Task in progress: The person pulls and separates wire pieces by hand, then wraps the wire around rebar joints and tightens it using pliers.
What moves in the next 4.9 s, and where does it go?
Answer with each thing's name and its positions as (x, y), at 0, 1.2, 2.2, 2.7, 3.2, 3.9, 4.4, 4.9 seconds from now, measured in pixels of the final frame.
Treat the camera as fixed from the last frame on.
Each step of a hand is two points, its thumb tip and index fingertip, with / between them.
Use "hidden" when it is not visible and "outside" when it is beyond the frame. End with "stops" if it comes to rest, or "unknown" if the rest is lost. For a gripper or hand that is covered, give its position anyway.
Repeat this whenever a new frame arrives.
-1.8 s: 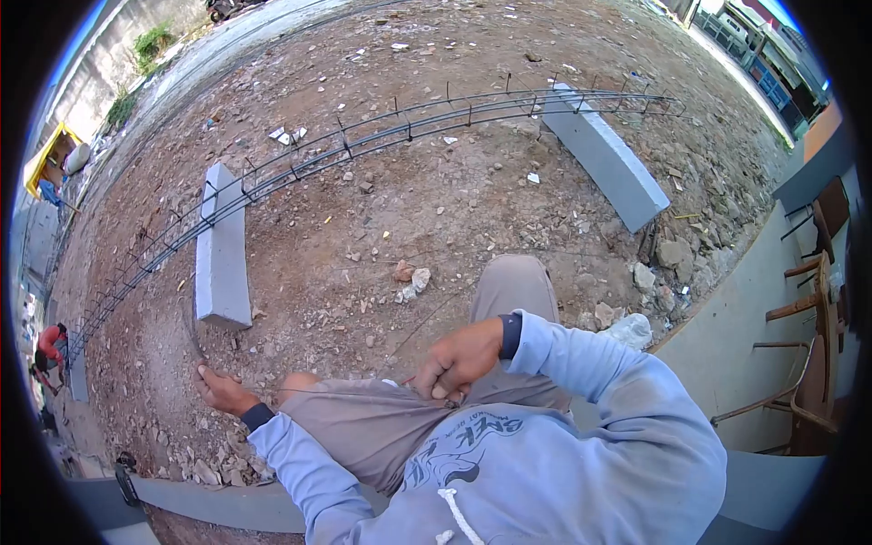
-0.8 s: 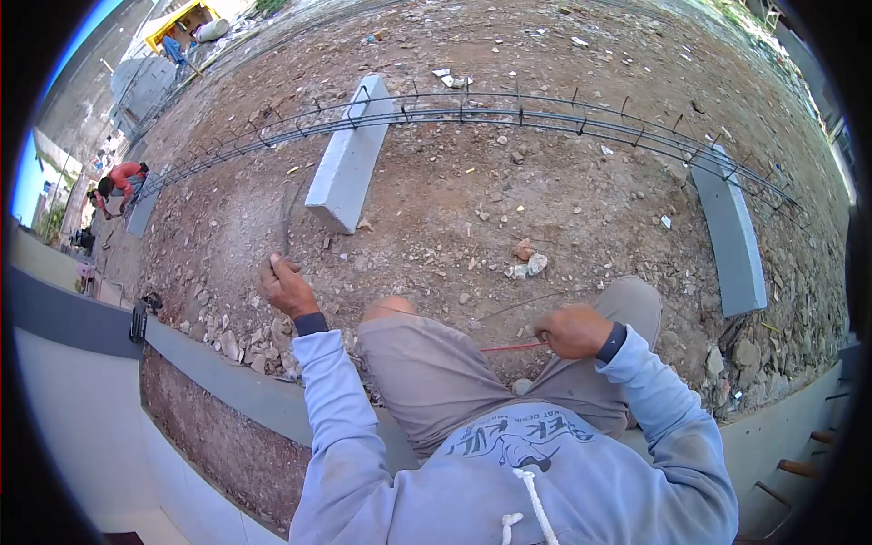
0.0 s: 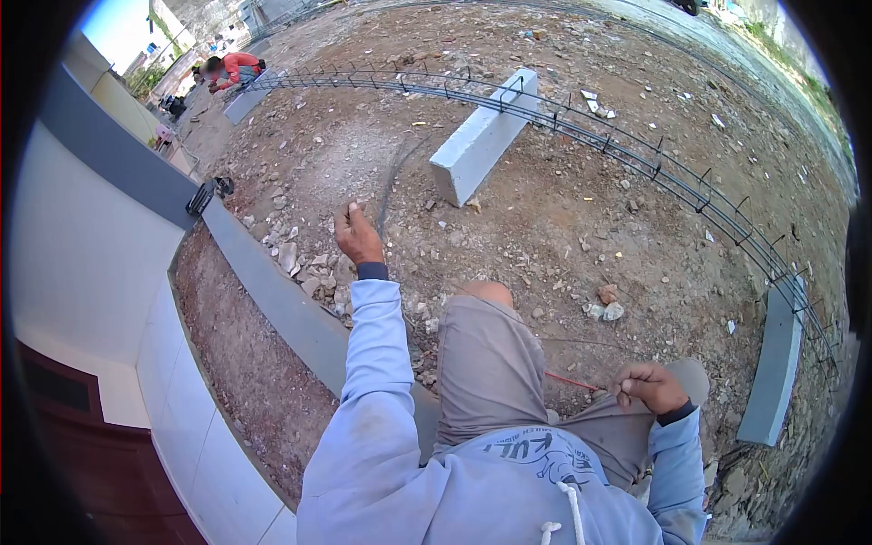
bundle of tie wire: (381, 218) (378, 251) stops
single strand of tie wire: hidden hidden hidden hidden (423, 268) (486, 238) (498, 240) (517, 260)
left hand: (351, 206)/(353, 200) (309, 221)/(310, 219) (287, 233)/(287, 231) (307, 212)/(300, 208) (297, 244)/(298, 240) (320, 226)/(322, 221) (325, 229)/(329, 221) (326, 237)/(331, 232)
right hand: (625, 382)/(617, 393) (631, 404)/(626, 410) (648, 354)/(646, 355) (627, 318)/(631, 288) (541, 313)/(537, 305) (644, 252)/(638, 249) (660, 279)/(653, 284) (684, 304)/(680, 301)

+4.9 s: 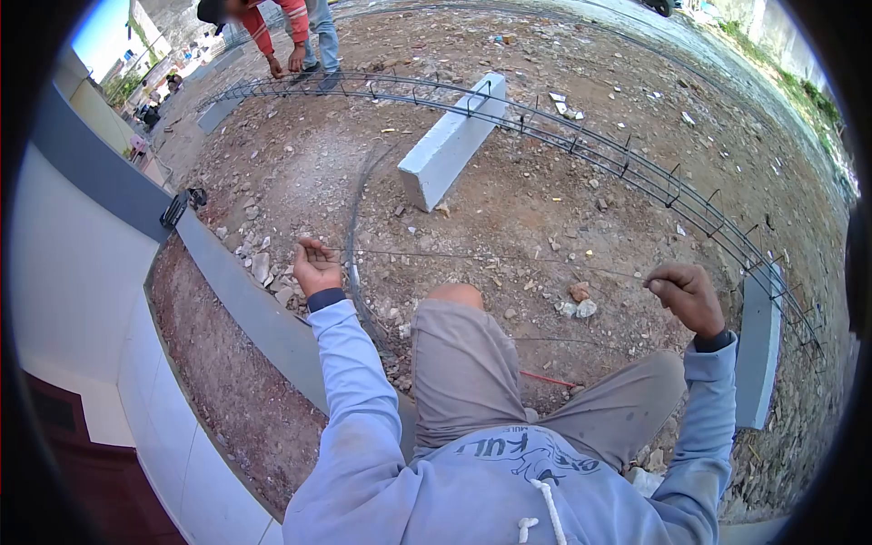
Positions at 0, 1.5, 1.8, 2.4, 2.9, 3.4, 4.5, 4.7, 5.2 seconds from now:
single strand of tie wire: (484, 260) (495, 257) (493, 302) (563, 288) (634, 282) (663, 320) (648, 295) (666, 295) (675, 303)
dark metal pliers: (719, 443) (719, 443) (719, 443) (719, 443) (719, 443) (719, 443) (739, 459) (752, 461) (709, 326)
left hand: (297, 245)/(302, 239) (303, 241)/(311, 245) (296, 237)/(304, 237) (363, 194)/(367, 203) (403, 166)/(411, 178) (461, 158)/(465, 172) (578, 172)/(572, 187) (589, 191)/(581, 203) (610, 233)/(601, 245)
right hand: (654, 295)/(649, 292) (663, 294)/(659, 303) (648, 328)/(648, 326) (674, 324)/(673, 329) (719, 330)/(716, 340) (717, 396)/(718, 396) (745, 464)/(742, 461) (757, 461)/(751, 465) (733, 356)/(735, 354)

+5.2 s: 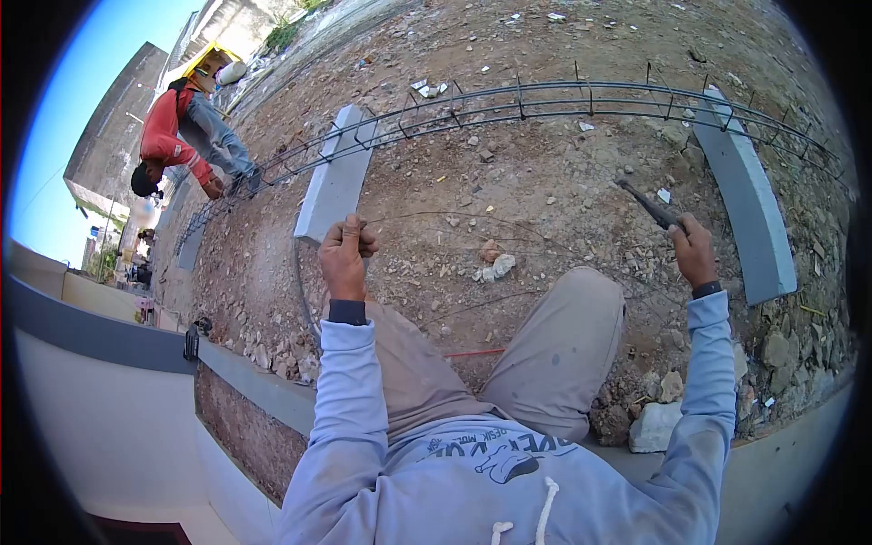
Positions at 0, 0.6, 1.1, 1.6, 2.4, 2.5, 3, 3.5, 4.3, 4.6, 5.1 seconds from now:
single strand of tie wire: (511, 222) (555, 190) (532, 41) (579, 41) (542, 115) (541, 119) (526, 132) (526, 121) (521, 114) (520, 111) (517, 106)
dark metal pliers: (651, 207) (581, 180) stops
left hand: (351, 217)/(363, 227) (403, 192)/(417, 195) (445, 101)/(444, 111) (500, 104)/(498, 100) (514, 109)/(514, 108) (512, 103)/(512, 103) (522, 104)/(512, 105) (521, 103)/(510, 106) (517, 104)/(511, 102) (519, 104)/(509, 105) (515, 98)/(513, 98)
right hand: (675, 229)/(679, 225) (448, 205)/(440, 189) outside outside (543, 118)/(544, 114) (546, 125)/(548, 122) (537, 138)/(540, 137) (533, 135)/(535, 135) (526, 115)/(527, 111) (524, 112)/(524, 108) (522, 105)/(520, 103)

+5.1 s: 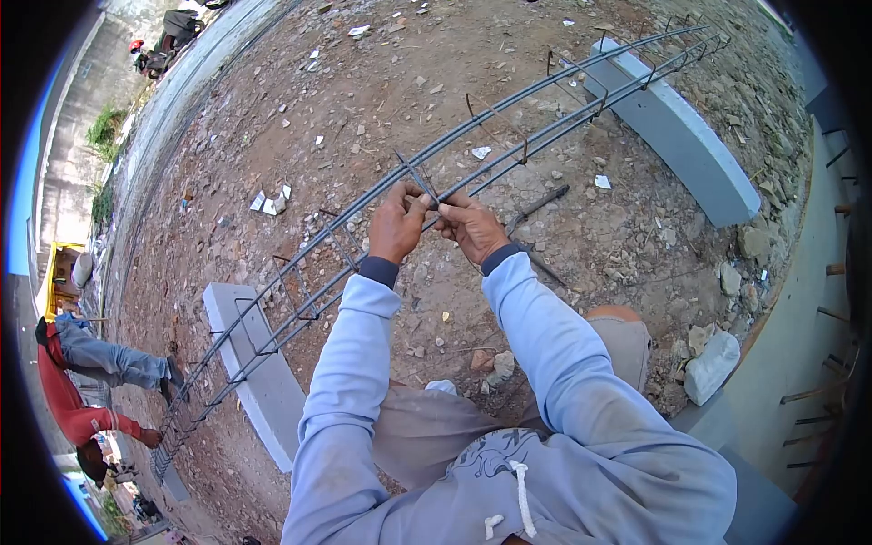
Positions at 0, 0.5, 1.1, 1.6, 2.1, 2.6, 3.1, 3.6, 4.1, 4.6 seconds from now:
left hand: (426, 198)/(419, 196) (423, 204)/(432, 193) (439, 200)/(432, 197) (437, 223)/(420, 211) (435, 222)/(425, 212) (426, 203)/(427, 198) (430, 198)/(430, 194) (432, 199)/(434, 207) (427, 199)/(428, 199) (426, 209)/(427, 202)

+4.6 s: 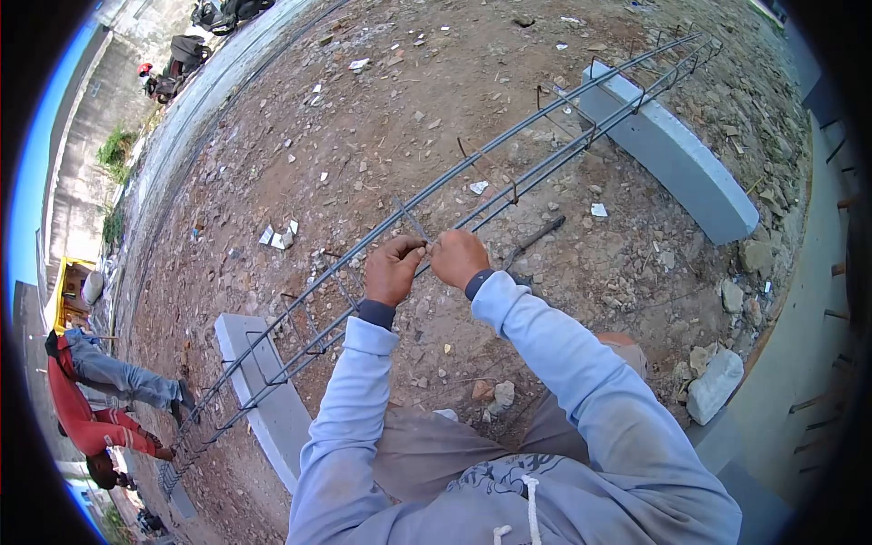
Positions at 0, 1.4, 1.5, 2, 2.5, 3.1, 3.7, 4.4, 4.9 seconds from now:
single strand of tie wire: (428, 247) (435, 229) (441, 237) (477, 267) (477, 274) (490, 309) (505, 315) (507, 324) (508, 325)
dark metal pliers: (518, 253) (518, 253) (518, 253) (518, 253) (521, 280) (520, 287) (483, 253) (434, 255) (430, 262)
left hand: (420, 252)/(421, 246) (430, 241)/(426, 253) (429, 240)/(426, 253) (430, 244)/(419, 254) (429, 255)/(443, 274) (430, 246)/(446, 263) (431, 257)/(449, 249) stops
right hand: (431, 250)/(443, 252) (445, 225)/(450, 221) (453, 229)/(461, 226) (510, 254)/(516, 248) (525, 263)/(525, 258) (544, 307)/(546, 291) (538, 279)/(527, 257) (518, 258)/(471, 227) (513, 267)/(470, 237)

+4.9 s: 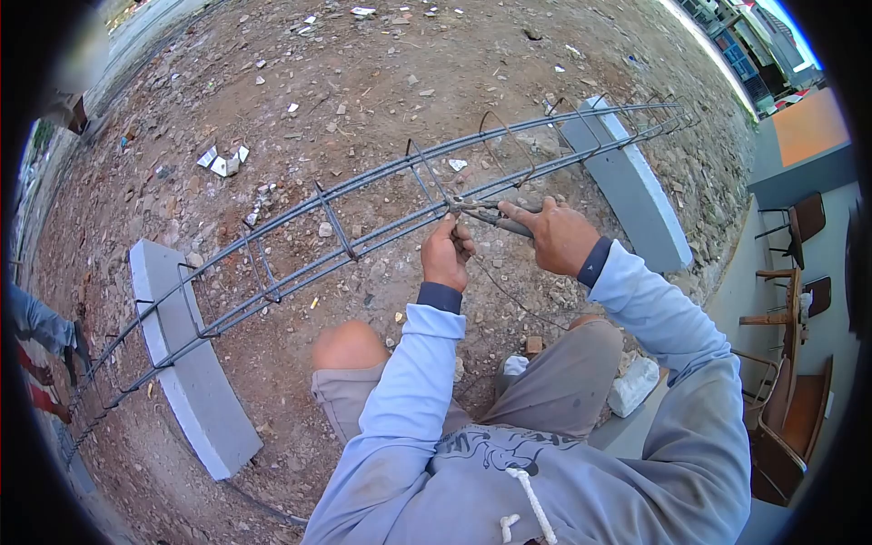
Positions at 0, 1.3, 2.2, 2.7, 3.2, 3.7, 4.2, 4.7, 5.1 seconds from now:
single strand of tie wire: (510, 296) (474, 223) (628, 254) (721, 279) hidden hidden hidden (609, 310) hidden
dark metal pliers: (499, 214) (511, 226) (508, 215) (507, 221) (507, 202) (506, 230) (505, 234) (512, 238) (513, 231)
left hand: (448, 217)/(461, 212) (486, 198)/(498, 204) (488, 198)/(512, 204) (471, 204)/(504, 206) (483, 199)/(509, 200) (483, 203)/(501, 207) (486, 212)/(498, 202) (494, 209)/(499, 215) (480, 201)/(495, 207)
right hand: (542, 241)/(507, 203) (550, 260)/(553, 232) (560, 245)/(563, 208) (554, 253)/(567, 264) (564, 212)/(563, 206) (539, 258)/(549, 261) (538, 266)/(536, 249) (523, 286)/(544, 239) (552, 259)/(555, 239)

